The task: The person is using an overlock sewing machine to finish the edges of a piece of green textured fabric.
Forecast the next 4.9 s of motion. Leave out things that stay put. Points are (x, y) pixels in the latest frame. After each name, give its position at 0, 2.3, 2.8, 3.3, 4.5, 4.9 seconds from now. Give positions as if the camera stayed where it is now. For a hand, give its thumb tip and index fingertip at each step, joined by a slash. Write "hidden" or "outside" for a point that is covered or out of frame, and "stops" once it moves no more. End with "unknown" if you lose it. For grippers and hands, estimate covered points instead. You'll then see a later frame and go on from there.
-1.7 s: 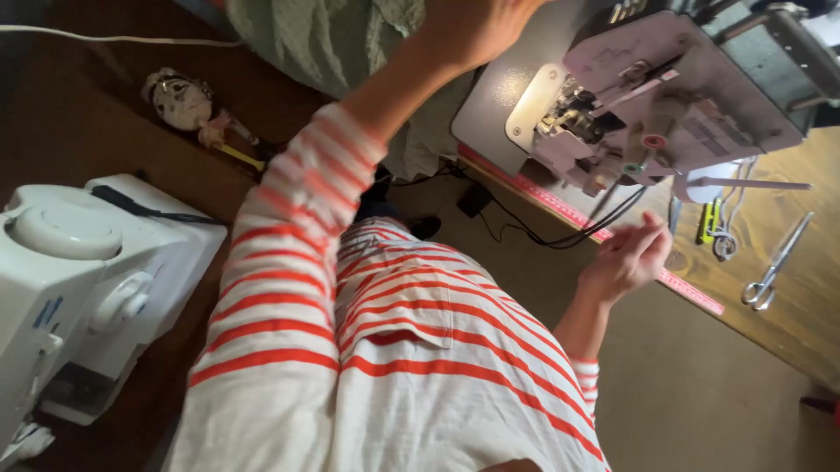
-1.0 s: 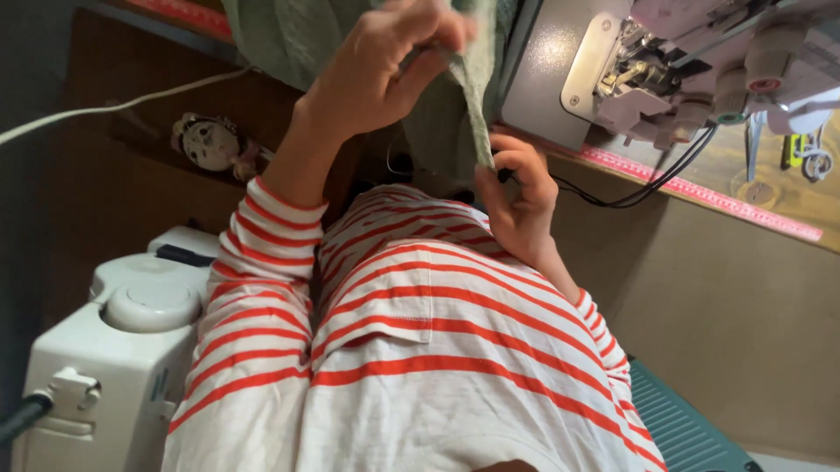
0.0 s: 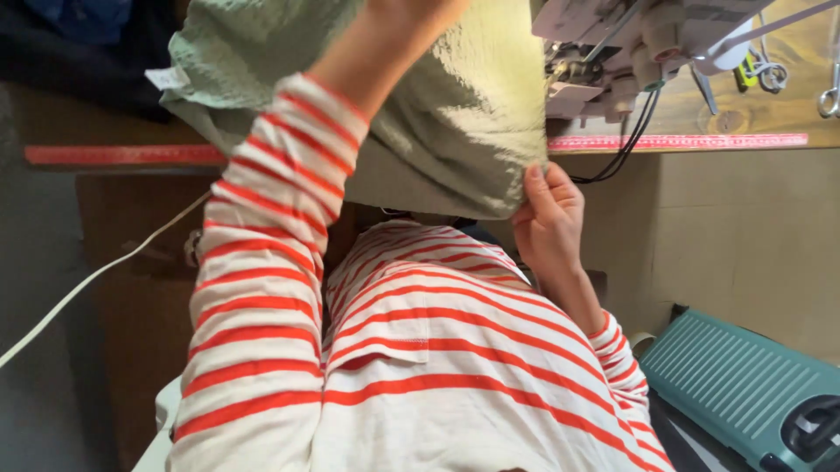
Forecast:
green textured fabric garment: (400, 98) (362, 81) (364, 81) (367, 85) (403, 134) (401, 145)
left hand: (508, 68)/(489, 20) (541, 134)/(515, 23) (546, 136)/(519, 20) (538, 146)/(512, 33) (534, 156)/(522, 101) (540, 157)/(504, 131)

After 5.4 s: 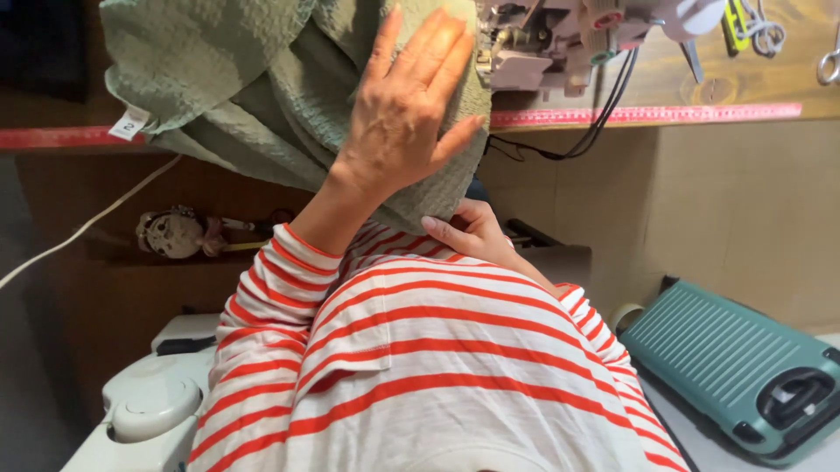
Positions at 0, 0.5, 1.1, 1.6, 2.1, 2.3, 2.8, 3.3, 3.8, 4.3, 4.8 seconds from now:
green textured fabric garment: (308, 92) (297, 88) (292, 89) (296, 89) (292, 91) (294, 90) (290, 91) (287, 88) (289, 83) stops
left hand: (486, 115)/(473, 32) (486, 111)/(467, 31) (485, 113)/(468, 33) (485, 112)/(469, 28) (484, 108)/(466, 19) (486, 107)/(466, 9) (488, 114)/outside (490, 128)/(469, 8) (482, 130)/(460, 8) (489, 120)/outside (486, 133)/(461, 1)
right hand: (427, 221)/(428, 230) (428, 219)/(450, 238) (423, 213)/(426, 223) (427, 212)/(428, 221) (422, 216)/(424, 220) (420, 218)/(425, 218) (418, 216)/(435, 226) (417, 213)/(429, 225) (421, 208)/(420, 197) (424, 203)/(421, 195) (429, 196)/(436, 190)

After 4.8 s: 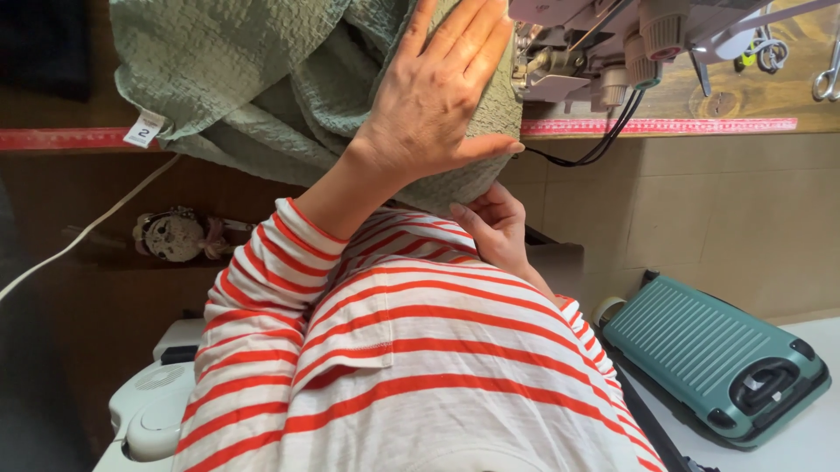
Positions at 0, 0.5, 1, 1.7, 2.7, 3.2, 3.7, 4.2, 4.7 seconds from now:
green textured fabric garment: (322, 89) (321, 89) (329, 88) (330, 83) (334, 78) (343, 77) stops
left hand: (522, 149)/(508, 17) (516, 149)/(513, 47) (526, 138)/(508, 100) (515, 142)/(511, 57) (506, 131)/(507, 51) (505, 146)/(506, 67) (508, 137)/(503, 81) (513, 125)/(505, 76) (506, 141)/(510, 37)
right hand: (454, 207)/(461, 201) (463, 201)/(469, 204) (470, 197)/(473, 204) (470, 192)/(478, 186) (477, 186)/(482, 187) (475, 192)/(479, 195) (492, 182)/(492, 172) (489, 180)/(488, 192) (466, 194)/(468, 191)

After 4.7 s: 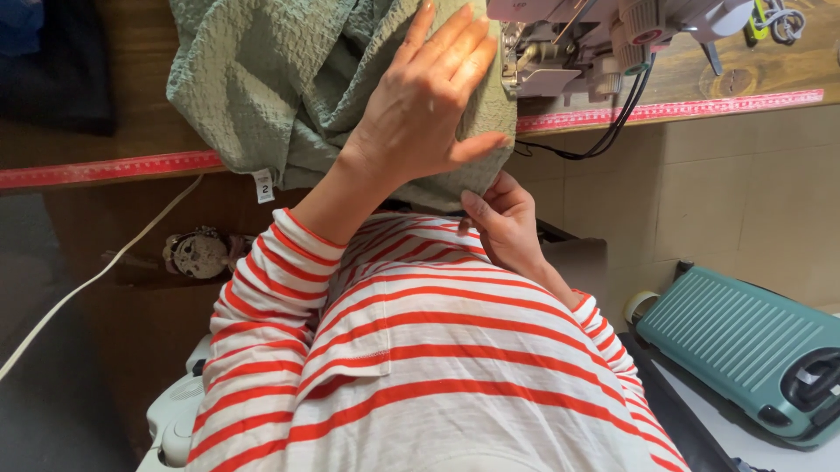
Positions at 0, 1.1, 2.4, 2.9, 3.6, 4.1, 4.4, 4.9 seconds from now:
left hand: (502, 140)/(494, 38) (508, 143)/(496, 70) (499, 114)/(497, 59) (503, 141)/(496, 61) (511, 143)/(495, 56) (515, 137)/(497, 45) (509, 137)/(494, 65) (513, 119)/(501, 69)
right hand: (467, 195)/(470, 192) (488, 191)/(488, 192) (479, 193)/(486, 196) (464, 202)/(474, 197) (479, 191)/(488, 192) (482, 187)/(485, 180) (493, 180)/(492, 189) (480, 186)/(486, 192)

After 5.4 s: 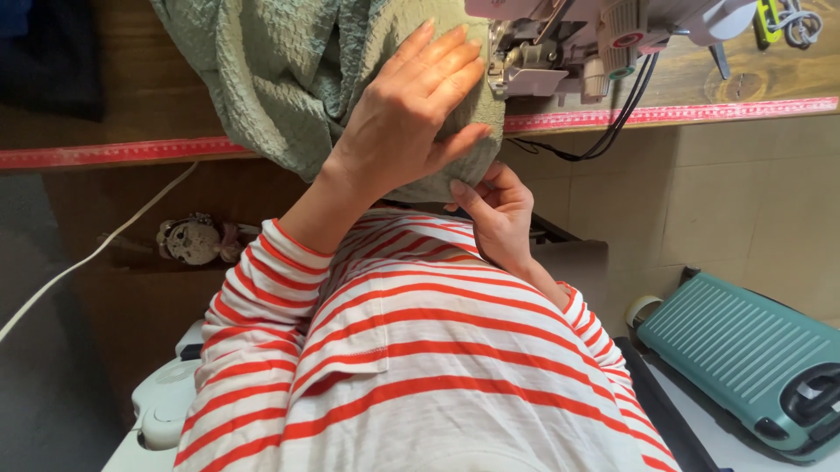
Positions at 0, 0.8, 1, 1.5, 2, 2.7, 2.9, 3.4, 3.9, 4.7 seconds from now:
green textured fabric garment: (335, 79) (309, 73) (305, 73) (313, 76) (322, 84) (324, 81) (323, 83) (327, 84) stops
left hand: (491, 125)/(483, 63) (497, 136)/(441, 33) unknown
right hand: (456, 185)/(466, 184) (456, 180)/(461, 184) (449, 184)/(456, 178) (467, 176)/(470, 178) (480, 168)/(476, 175) (472, 168)/(471, 172) (468, 166)/(474, 178) (469, 168)/(472, 171) (483, 161)/(479, 162) (482, 172)/(481, 167)

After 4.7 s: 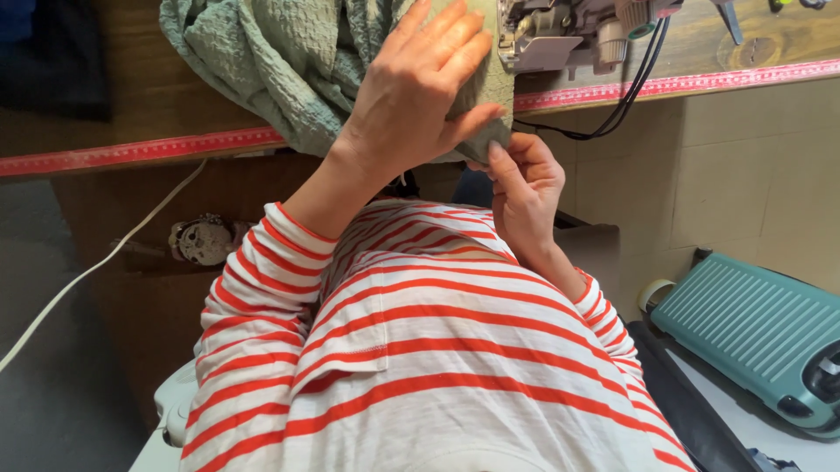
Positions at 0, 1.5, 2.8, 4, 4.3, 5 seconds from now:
green textured fabric garment: (339, 68) (332, 68) (337, 64) (330, 63) (326, 63) (362, 88)
left hand: (499, 108)/(488, 36) (497, 107)/(482, 2) (505, 105)/outside (508, 97)/(453, 35) (511, 101)/(448, 25) (407, 21)/(397, 8)
right hand: (496, 148)/(494, 144) (489, 141)/(493, 140) (485, 150)/(511, 140) (498, 141)/(494, 127) (494, 133)/(496, 125) (478, 125)/(467, 99)

